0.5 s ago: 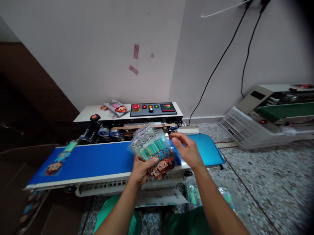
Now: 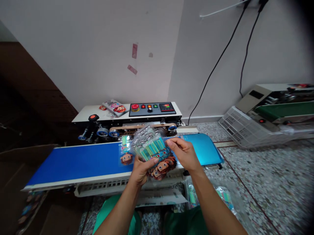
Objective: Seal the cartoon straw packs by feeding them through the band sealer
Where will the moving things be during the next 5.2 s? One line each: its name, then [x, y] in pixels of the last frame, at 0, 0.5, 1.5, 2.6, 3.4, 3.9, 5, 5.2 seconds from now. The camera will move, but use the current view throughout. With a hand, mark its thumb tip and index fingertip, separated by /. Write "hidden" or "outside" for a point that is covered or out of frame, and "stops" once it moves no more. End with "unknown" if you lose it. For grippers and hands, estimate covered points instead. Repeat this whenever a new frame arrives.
cartoon straw pack: hidden [190, 141] [132, 150] hidden hidden hidden hidden hidden
cartoon straw pack: hidden hidden [180, 140] hidden [76, 156] hidden hidden hidden
cartoon straw pack: hidden hidden hidden hidden [190, 142] [171, 144] [82, 154] [82, 154]
cartoon straw pack: hidden hidden hidden hidden hidden hidden [174, 144] [158, 146]
left hand: [159, 159]/[155, 145] [158, 159]/[152, 148] [160, 158]/[154, 149] [162, 161]/[157, 151] stops
right hand: [169, 143]/[166, 143] [197, 134]/[194, 136] [188, 133]/[183, 133] [172, 135]/[170, 137] [196, 134]/[194, 135] [177, 132]/[175, 131] [177, 133]/[176, 132] [163, 142]/[155, 142]

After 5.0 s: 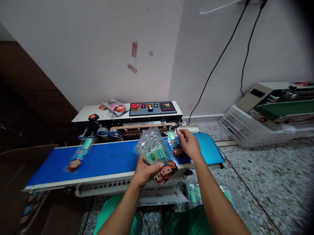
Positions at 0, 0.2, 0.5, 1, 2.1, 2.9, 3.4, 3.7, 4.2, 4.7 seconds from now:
cartoon straw pack: [175, 144] [158, 146] [134, 148] [134, 148] hidden hidden hidden hidden hidden hidden
cartoon straw pack: hidden hidden hidden [172, 138] hidden [87, 153] hidden hidden hidden hidden
cartoon straw pack: hidden hidden hidden hidden hidden [191, 142] [176, 144] [154, 147] [109, 152] [109, 152]
cartoon straw pack: hidden hidden hidden hidden hidden hidden hidden hidden [186, 135] [176, 141]
right hand: [178, 133]/[177, 131] [163, 141]/[156, 142] [163, 142]/[159, 141] [183, 135]/[177, 136] [168, 139]/[165, 140] [194, 132]/[193, 135] [175, 132]/[173, 131] [166, 140]/[162, 142] [192, 129]/[186, 128] [179, 132]/[179, 132]

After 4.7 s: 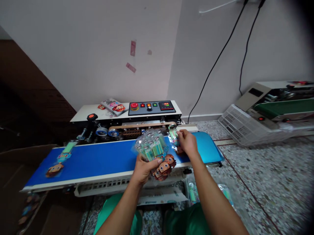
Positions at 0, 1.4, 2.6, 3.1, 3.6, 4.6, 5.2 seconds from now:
cartoon straw pack: [175, 140] [59, 158] hidden hidden hidden hidden hidden
cartoon straw pack: hidden hidden [181, 142] [150, 146] [108, 151] hidden hidden
cartoon straw pack: hidden hidden hidden hidden [170, 138] hidden [105, 151]
right hand: [178, 131]/[178, 132] [162, 140]/[154, 142] [184, 132]/[184, 137] [167, 135]/[163, 138] [181, 131]/[175, 135] [165, 140]/[162, 137] [167, 139]/[166, 137]

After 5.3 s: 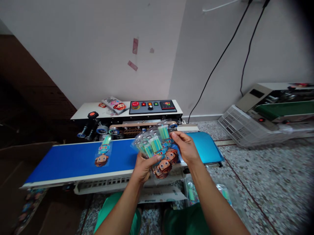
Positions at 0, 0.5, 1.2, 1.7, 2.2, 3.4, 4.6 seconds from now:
cartoon straw pack: [167, 143] [187, 141] [138, 144] [138, 144] [138, 144] hidden hidden
cartoon straw pack: hidden hidden hidden [165, 147] [188, 141] [110, 148] hidden
cartoon straw pack: hidden hidden hidden hidden hidden [186, 141] [113, 149]
left hand: [162, 156]/[160, 147] [163, 157]/[159, 148] [163, 157]/[156, 144] [160, 151]/[151, 139] [159, 152]/[149, 140] [159, 152]/[150, 141] [158, 151]/[151, 143]
right hand: [173, 135]/[171, 134] [192, 133]/[190, 134] [160, 143]/[158, 141] [170, 137]/[164, 139] [192, 132]/[190, 136] [192, 130]/[189, 134] [193, 130]/[191, 130]

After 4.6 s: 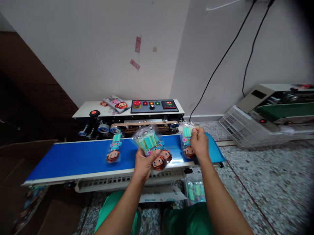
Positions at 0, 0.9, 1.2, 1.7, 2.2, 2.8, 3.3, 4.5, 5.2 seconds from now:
cartoon straw pack: [187, 141] [136, 146] [115, 148] [115, 148] hidden hidden hidden hidden hidden
cartoon straw pack: hidden [166, 143] [187, 138] [175, 142] [134, 146] [134, 146] hidden hidden hidden
cartoon straw pack: hidden hidden hidden hidden [163, 147] [164, 150] [191, 139] [116, 147] [116, 147]
cartoon straw pack: hidden hidden hidden hidden hidden hidden hidden [189, 141] [147, 145]
left hand: [160, 151]/[152, 142] [162, 153]/[155, 142] [161, 153]/[155, 145] [162, 153]/[156, 145] [162, 152]/[156, 141] [162, 151]/[157, 142] [158, 149]/[155, 143] [161, 152]/[158, 146] [160, 151]/[157, 146]
right hand: [194, 130]/[192, 130] [171, 133]/[168, 135] [194, 129]/[191, 131] [180, 129]/[179, 130] [171, 134]/[167, 137] [170, 136]/[165, 137] [194, 129]/[191, 135] [194, 132]/[193, 135] [178, 132]/[174, 134]

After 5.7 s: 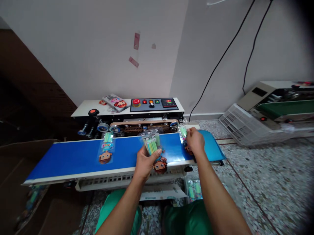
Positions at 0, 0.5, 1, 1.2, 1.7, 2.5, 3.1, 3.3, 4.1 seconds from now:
cartoon straw pack: [185, 140] [155, 142] [114, 146] [114, 146] [114, 146] hidden hidden hidden hidden
cartoon straw pack: hidden [160, 144] [189, 141] [181, 140] [150, 143] [75, 152] hidden hidden hidden
cartoon straw pack: hidden hidden hidden hidden [173, 137] [164, 141] [164, 141] [164, 141] hidden
cartoon straw pack: hidden hidden hidden hidden hidden hidden [158, 148] [178, 140] [164, 138]
left hand: [161, 150]/[157, 145] [159, 148]/[154, 141] [160, 150]/[155, 145] [160, 151]/[156, 146] [156, 147]/[153, 142] [161, 149]/[158, 145] [163, 150]/[158, 145] [159, 147]/[157, 145] [157, 146]/[157, 142]
right hand: [189, 130]/[188, 132] [166, 138]/[163, 138] [192, 131]/[190, 133] [184, 130]/[183, 131] [182, 132]/[177, 132] [167, 136]/[166, 134] [165, 140]/[161, 141] [184, 131]/[180, 133] [166, 139]/[163, 138]

